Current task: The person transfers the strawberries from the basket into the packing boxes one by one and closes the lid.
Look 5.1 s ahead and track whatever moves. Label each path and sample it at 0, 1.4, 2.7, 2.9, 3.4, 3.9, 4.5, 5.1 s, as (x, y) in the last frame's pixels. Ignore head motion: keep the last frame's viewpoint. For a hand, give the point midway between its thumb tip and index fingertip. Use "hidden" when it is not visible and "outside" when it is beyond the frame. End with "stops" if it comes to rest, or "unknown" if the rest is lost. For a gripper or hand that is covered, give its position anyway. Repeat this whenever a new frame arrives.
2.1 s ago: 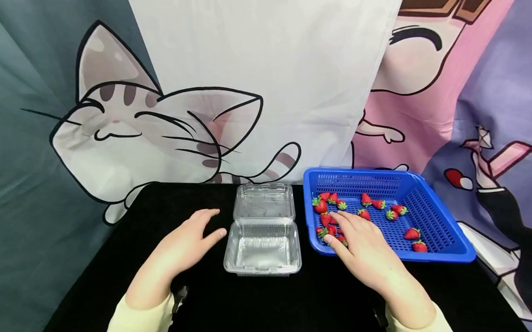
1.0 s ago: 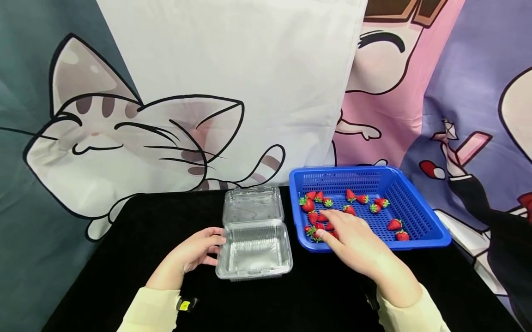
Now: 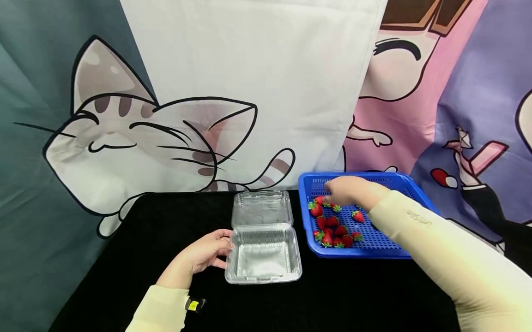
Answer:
large red strawberry: (316, 209) hidden (247, 247) (245, 245) (245, 246) (251, 248) stops
right hand: (325, 200) (316, 204) (247, 254) (245, 253) (245, 251) (248, 241) (289, 207) (318, 198)

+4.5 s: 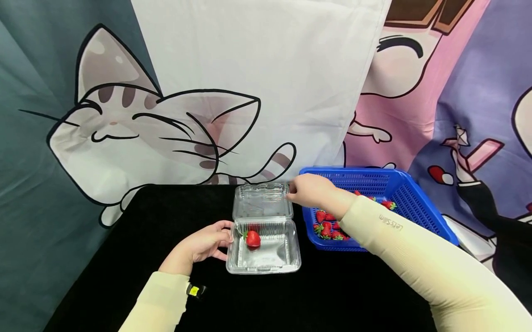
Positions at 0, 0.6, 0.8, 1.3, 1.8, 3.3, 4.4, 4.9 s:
small red strawberry: (317, 195) (317, 195) (317, 195) (316, 196) (315, 199) (305, 185) (241, 250) (239, 258)
right hand: (291, 200) (319, 192) (319, 195) (317, 193) (316, 192) (304, 189) (243, 253) (236, 265)

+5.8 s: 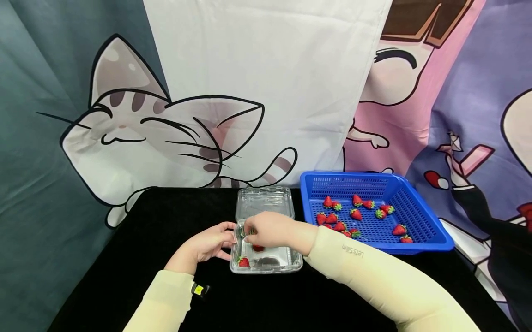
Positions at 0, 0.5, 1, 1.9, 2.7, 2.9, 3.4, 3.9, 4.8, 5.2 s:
small red strawberry: (319, 229) (319, 229) (319, 229) (319, 231) (319, 231) (320, 232) (319, 228) (317, 213) (251, 245) (245, 252)
right hand: (246, 240) (281, 216) (315, 223) (325, 239) (323, 240) (325, 241) (325, 239) (319, 218) (251, 249) (247, 253)

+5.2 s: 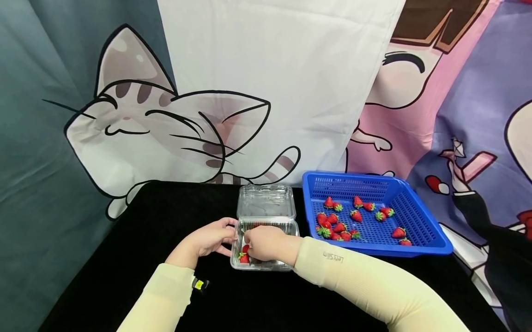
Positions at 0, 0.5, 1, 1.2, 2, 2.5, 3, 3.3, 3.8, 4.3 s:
red strawberry: (336, 236) (336, 236) (336, 236) (336, 236) (336, 236) (336, 236) (336, 235) (335, 234) (340, 214) (305, 224)
right hand: (248, 249) (254, 236) (294, 202) (316, 212) (344, 241) (337, 238) (338, 242) (337, 239) (337, 223) (302, 230)

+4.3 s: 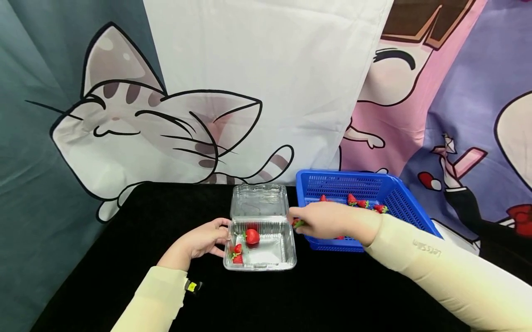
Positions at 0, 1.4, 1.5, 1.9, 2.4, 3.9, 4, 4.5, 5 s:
red strawberry: (298, 223) (237, 240) stops
red strawberry: (340, 238) (340, 238) (340, 238) (340, 238) (340, 238) (336, 232) (336, 231) (337, 217) (303, 219)
right hand: (295, 230) (239, 241) (240, 238) (256, 211) (310, 212) (337, 237) (337, 237) (336, 220) (303, 222)

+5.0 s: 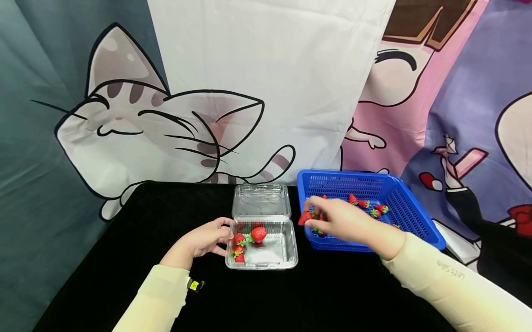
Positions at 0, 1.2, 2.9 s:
red strawberry: (305, 219) hidden (255, 259)
right hand: (304, 222) (255, 263) (315, 213)

